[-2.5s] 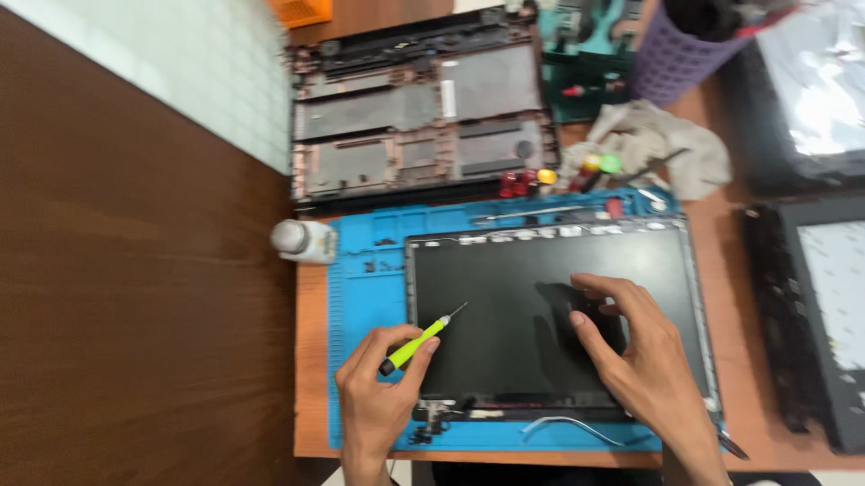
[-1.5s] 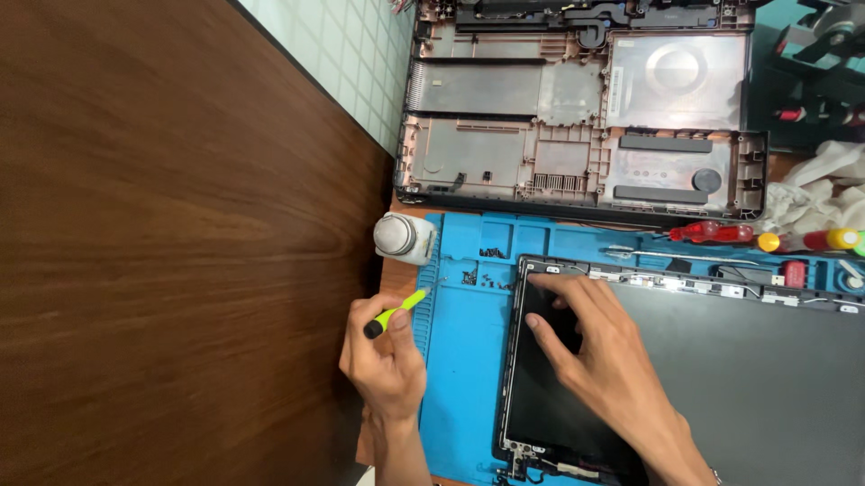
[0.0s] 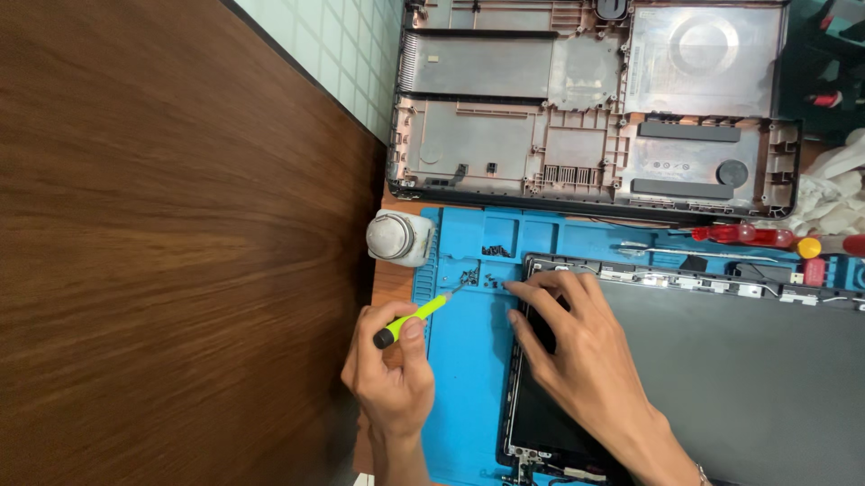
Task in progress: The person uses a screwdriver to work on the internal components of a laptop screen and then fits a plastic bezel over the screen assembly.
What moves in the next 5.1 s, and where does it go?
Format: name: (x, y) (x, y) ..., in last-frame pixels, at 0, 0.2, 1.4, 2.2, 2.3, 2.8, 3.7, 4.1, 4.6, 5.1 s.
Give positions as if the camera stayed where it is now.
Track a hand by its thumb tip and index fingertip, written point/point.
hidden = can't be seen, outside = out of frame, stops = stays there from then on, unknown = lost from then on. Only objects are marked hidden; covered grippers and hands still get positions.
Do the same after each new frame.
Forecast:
lime-green precision screwdriver: (419, 315) (413, 316) (405, 317) (399, 317) (399, 318) (414, 334) outside outside outside outside
tiny screw: hidden hidden (462, 283) (460, 280) (459, 283) (499, 300) (826, 456) outside hidden hidden
left hand: (414, 313)/(405, 305) (404, 316)/(399, 307) (389, 318)/(388, 309) (381, 320)/(385, 309) (380, 322)/(384, 310) (377, 341)/(391, 322) outside/(750, 464) outside outside outside
right hand: (514, 320)/(511, 286) (506, 315)/(507, 285) (472, 297)/(469, 278) (472, 294)/(463, 275) (467, 296)/(458, 278) (507, 312)/(503, 293) (828, 469)/(845, 445) outside outside outside

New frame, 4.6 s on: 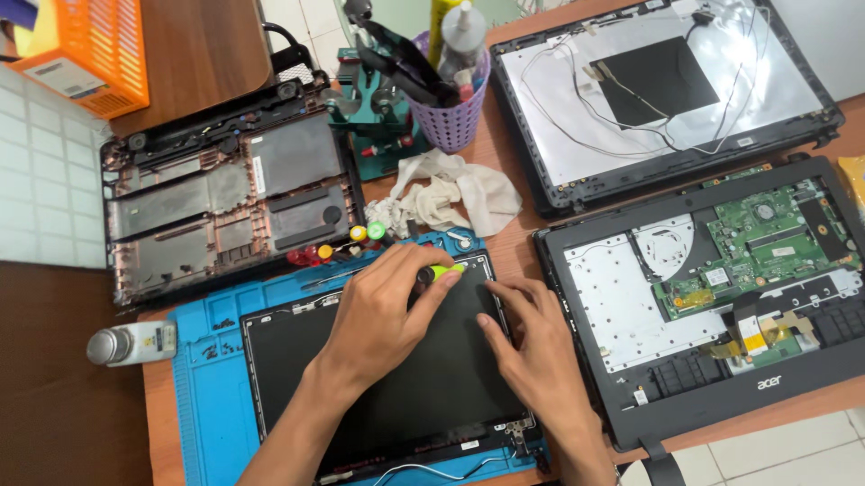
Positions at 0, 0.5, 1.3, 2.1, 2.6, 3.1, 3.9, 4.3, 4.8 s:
lime-green precision screwdriver: (442, 273) (454, 252) (465, 253) (453, 278) hidden hidden hidden hidden hidden
left hand: (453, 278)/(444, 263) (468, 257)/(457, 244) (462, 264)/(452, 250) (449, 298)/(449, 272) (465, 283)/(472, 255) (465, 261)/(459, 243) (468, 264)/(467, 245) (480, 259)/(477, 242) (473, 258)/(467, 243)
right hand: (483, 322)/(490, 285) (477, 309)/(490, 268) (480, 305)/(490, 269) (482, 310)/(490, 269) (491, 306)/(492, 278) (490, 308)/(494, 280) stops

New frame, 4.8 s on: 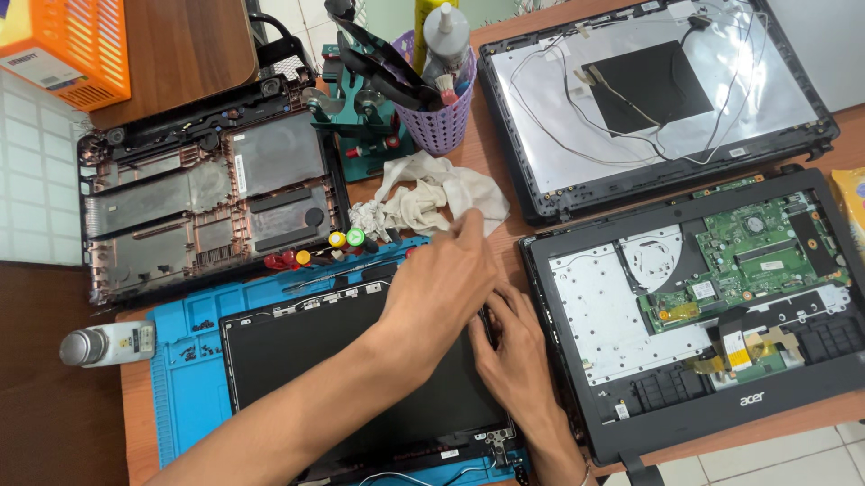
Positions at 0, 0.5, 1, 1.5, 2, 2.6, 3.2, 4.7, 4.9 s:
lime-green precision screwdriver: hidden hidden hidden hidden (344, 273) hidden hidden (418, 229) (418, 229)
left hand: (458, 265)/(452, 250) (460, 275)/(457, 263) (472, 272)/(465, 263) (394, 291)/(410, 257) (340, 287)/(328, 259) (425, 255)/(416, 234) (425, 231)/(420, 210) (386, 234)/(373, 228) (356, 230)/(362, 225)
right hand: (474, 320)/(480, 288) (473, 320)/(478, 293) (473, 318)/(480, 288) (461, 326)/(469, 287) (441, 335)/(448, 290) (448, 317)/(452, 272) (447, 313)/(450, 269) (451, 307)/(452, 267) (451, 308)/(452, 268)

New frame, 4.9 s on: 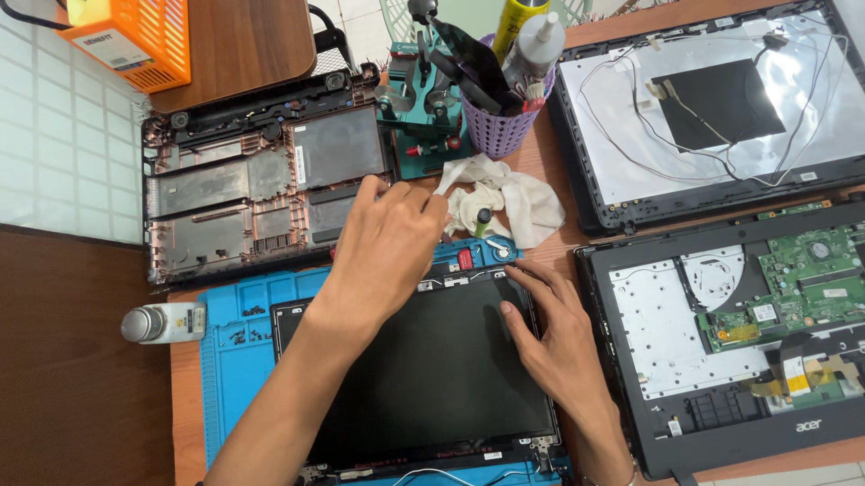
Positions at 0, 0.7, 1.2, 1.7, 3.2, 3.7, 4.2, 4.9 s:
left hand: (424, 223)/(430, 219) (425, 227)/(433, 214) (430, 231)/(436, 216) (431, 240)/(435, 228) (440, 230)/(430, 213) (440, 232)/(428, 222) (347, 282)/(337, 281) (281, 369)/(275, 361)
right hand: (507, 306)/(510, 268) (507, 305)/(511, 268) (508, 306)/(511, 269) (507, 306)/(510, 268) (509, 317)/(511, 279) (508, 318)/(512, 282) (507, 325)/(514, 287) (514, 336)/(530, 284)

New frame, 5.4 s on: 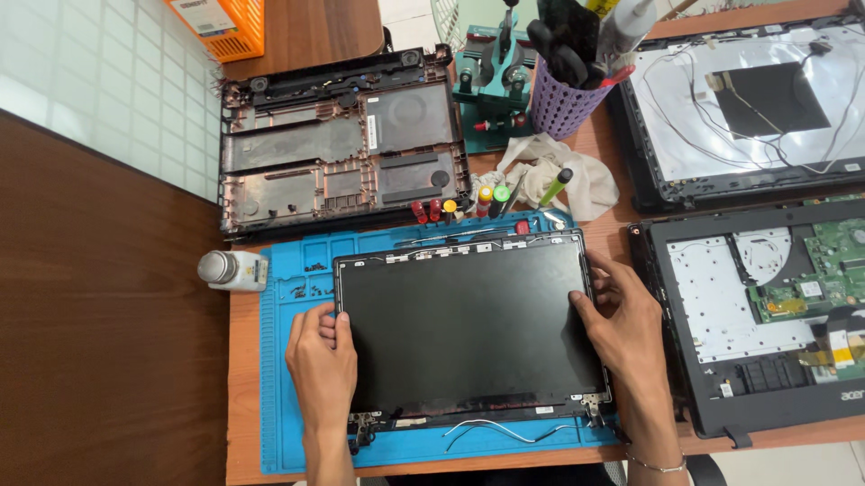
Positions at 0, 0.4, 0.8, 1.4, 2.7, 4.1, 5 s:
black Acer screen bezel: (780, 317) (780, 317) (780, 317) (780, 317) (788, 281) (433, 309) (422, 305)
laptop screen assembly: (466, 331) (467, 310) stops
left hand: (342, 315)/(336, 309) (366, 304)/(354, 290) (500, 281)/(507, 285) (693, 303)/(669, 308) (662, 289)/(636, 297) (286, 354)/(280, 367) (276, 352)/(268, 368)
right hand: (571, 295)/(589, 252) (583, 289)/(604, 247) (681, 301)/(698, 259) outside outside (620, 397)/(612, 285) (624, 415)/(599, 295)

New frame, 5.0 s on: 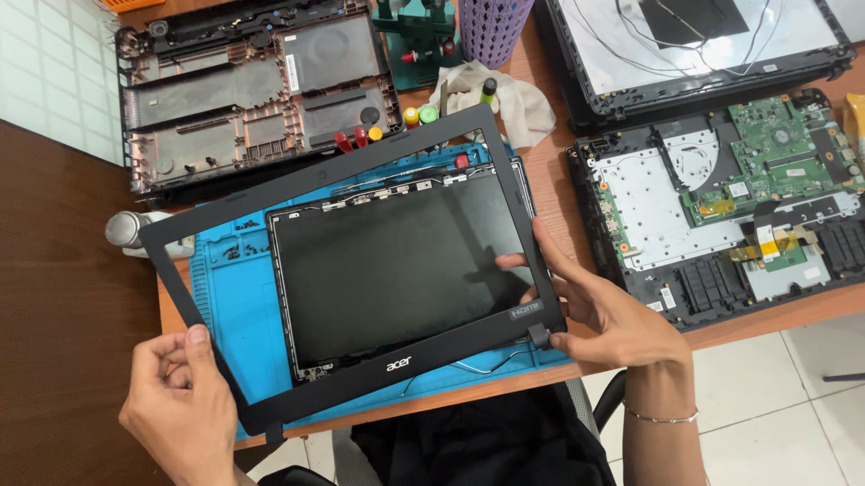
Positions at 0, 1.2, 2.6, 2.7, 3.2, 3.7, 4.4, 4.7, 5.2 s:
black Acer screen bezel: (357, 263) (360, 268) (392, 283) (394, 280) (397, 272) (395, 268) (387, 255) (391, 259) (393, 250)
left hand: (199, 328)/(192, 346) (201, 327)/(194, 346) (233, 323)/(226, 328) (236, 318)/(231, 313) (253, 302)/(253, 300) (245, 294)/(243, 290) (230, 290)/(229, 282) (239, 293)/(237, 287) (235, 290)/(234, 286)
right hand: (562, 346)/(532, 231) (537, 359)/(535, 233) (546, 302)/(545, 247) (545, 296)/(546, 242) (536, 286)/(538, 244) (530, 280)/(536, 238) (525, 274)/(533, 231) stops

